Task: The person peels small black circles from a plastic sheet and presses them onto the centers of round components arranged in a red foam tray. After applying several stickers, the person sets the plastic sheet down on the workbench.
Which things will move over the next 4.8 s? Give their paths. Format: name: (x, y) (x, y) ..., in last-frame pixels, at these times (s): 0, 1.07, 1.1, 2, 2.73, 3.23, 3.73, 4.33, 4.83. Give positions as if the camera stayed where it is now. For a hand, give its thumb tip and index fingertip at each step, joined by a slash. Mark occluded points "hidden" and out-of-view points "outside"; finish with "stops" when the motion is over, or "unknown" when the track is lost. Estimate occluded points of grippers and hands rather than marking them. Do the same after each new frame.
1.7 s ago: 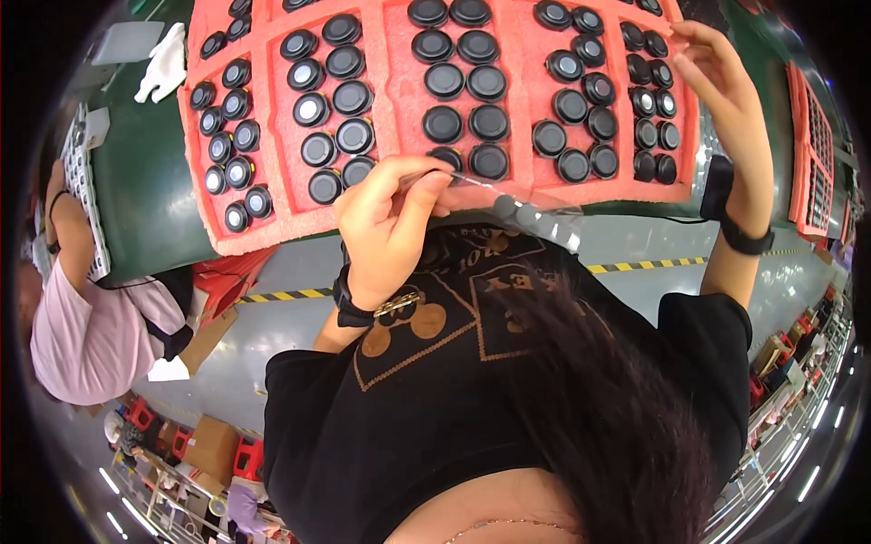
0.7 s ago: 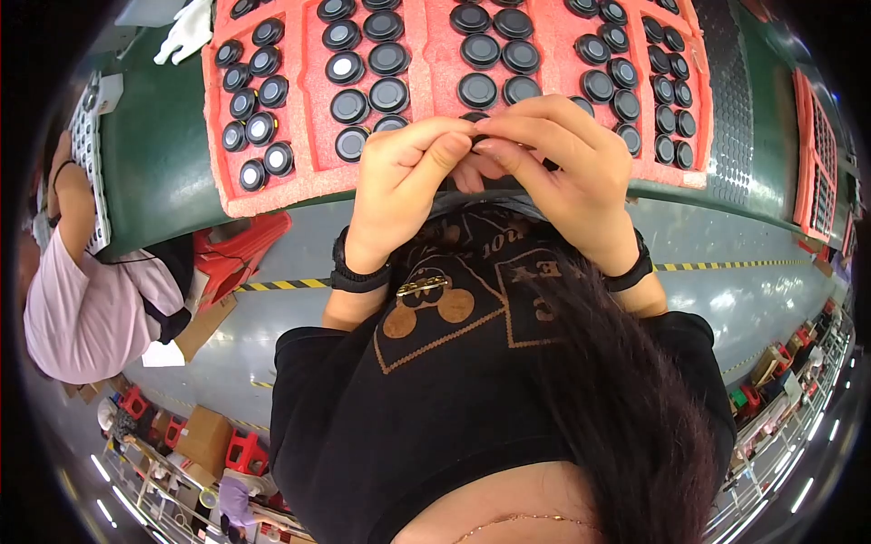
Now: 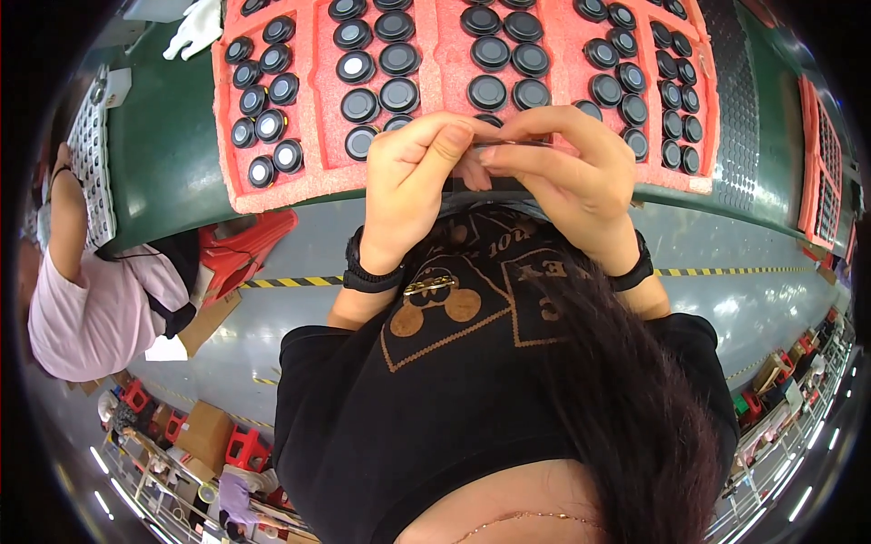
clear plastic backing strip: (493, 144) (538, 144) (538, 144) (537, 148) (534, 152) (529, 147) (545, 162) stops
small black round sticker: hidden (552, 71) (552, 71) (547, 84) (555, 93) (544, 135) (729, 61) (678, 35) (678, 38)
small black round sticker: hidden hidden hidden hidden (553, 153) (550, 152) (719, 104) (677, 94) (673, 93)
left hand: (461, 121)/(493, 131) (503, 142)/(524, 124) (503, 143)/(521, 126) (527, 164)/(519, 138) (510, 151)/(502, 146) (506, 146)/(499, 144) stops
right hand: (511, 161)/(502, 148) (553, 153)/(560, 75) (553, 154)/(560, 76) (560, 158)/(555, 90) (556, 159)/(555, 96) (563, 155)/(558, 128) (726, 106)/(736, 64) (682, 94)/(679, 42) (673, 98)/(679, 46)

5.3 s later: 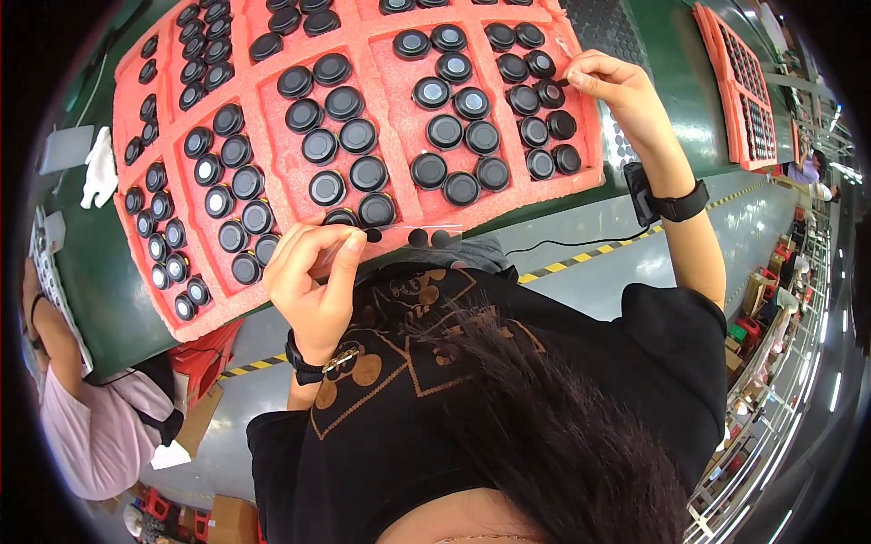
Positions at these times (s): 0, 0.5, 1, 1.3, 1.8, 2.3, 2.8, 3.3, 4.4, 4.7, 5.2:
clear plastic backing strip: (399, 237) (400, 236) (402, 237) (401, 237) (402, 232) (366, 230) (404, 230) (392, 216) (380, 235) (381, 235) (385, 227)
small black round sticker: (372, 235) (372, 234) (374, 234) (374, 235) (378, 231) (361, 231) (403, 176) (416, 183) (380, 196) (394, 211) (386, 152)
small black round sticker: (441, 239) (440, 239) (442, 240) (441, 240) (446, 234) (447, 225) (448, 216) (449, 205) (410, 221) stops
small black round sticker: (418, 238) (418, 238) (419, 239) (419, 240) (423, 235) (418, 238) (414, 240) (424, 213) (386, 234) (385, 236) (387, 229)
left hand: (355, 233)/(346, 235) (356, 232)/(347, 235) (357, 233)/(349, 235) (358, 232)/(349, 234) (361, 230)/(351, 231) (349, 225)/(347, 225) (342, 220)/(343, 212) (346, 223)/(345, 211) (372, 243)/(369, 240) stops
right hand: (574, 78)/(567, 76) (566, 90)/(562, 90) (559, 95)/(557, 87) (554, 83)/(555, 48) (439, 198)/(422, 180) (388, 227)/(376, 221) (426, 266)/(409, 184) (440, 221)/(421, 183) (416, 223)/(385, 194) (416, 216)/(396, 199) (415, 222)/(392, 163)

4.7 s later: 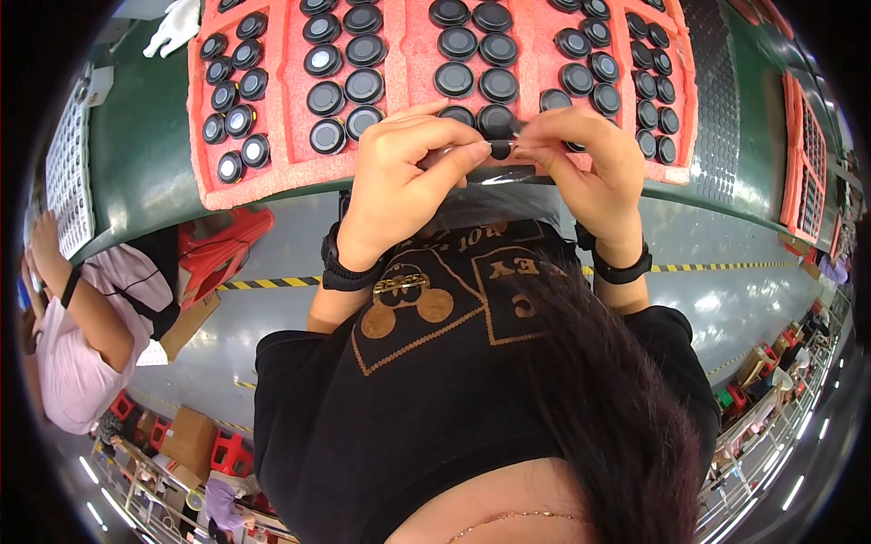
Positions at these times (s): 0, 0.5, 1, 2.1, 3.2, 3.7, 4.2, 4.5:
small black round sticker: (519, 128) (530, 72) (535, 112) (673, 28) hidden (659, 23) (595, 16) (595, 17)
small black round sticker: (527, 143) (527, 140) (522, 139) (663, 63) stops
right hand: (533, 143)/(531, 115) (530, 148)/(537, 82) (541, 132)/(537, 113) (679, 68)/(676, 31) (661, 65)/(676, 34) (666, 34)/(666, 8) (613, 9)/(606, 9) (612, 14)/(607, 14)

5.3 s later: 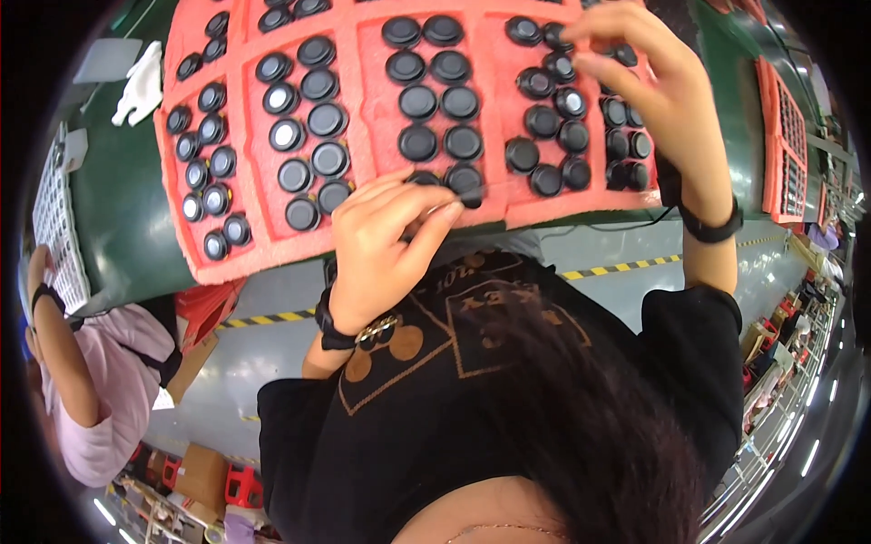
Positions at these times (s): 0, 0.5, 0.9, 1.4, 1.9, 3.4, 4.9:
clear plastic backing strip: (479, 196) (466, 199) (467, 208) (468, 200) (468, 199) (691, 277) hidden
small black round sticker: (471, 200) (469, 199) (470, 199) (572, 98) (572, 99) (583, 109) (583, 109)
left hand: (452, 209)/(444, 204) (449, 209)/(446, 201) (444, 205)/(446, 202) (444, 202)/(447, 204) (444, 202)/(445, 206) (411, 193)/(430, 190) (418, 194)/(430, 191)
right hand: (571, 76)/(575, 37) (494, 196)/(478, 181) (515, 196)/(505, 189) (588, 100)/(586, 98) (587, 103)/(584, 101) (707, 284)/(703, 275) (681, 217)/(694, 180)

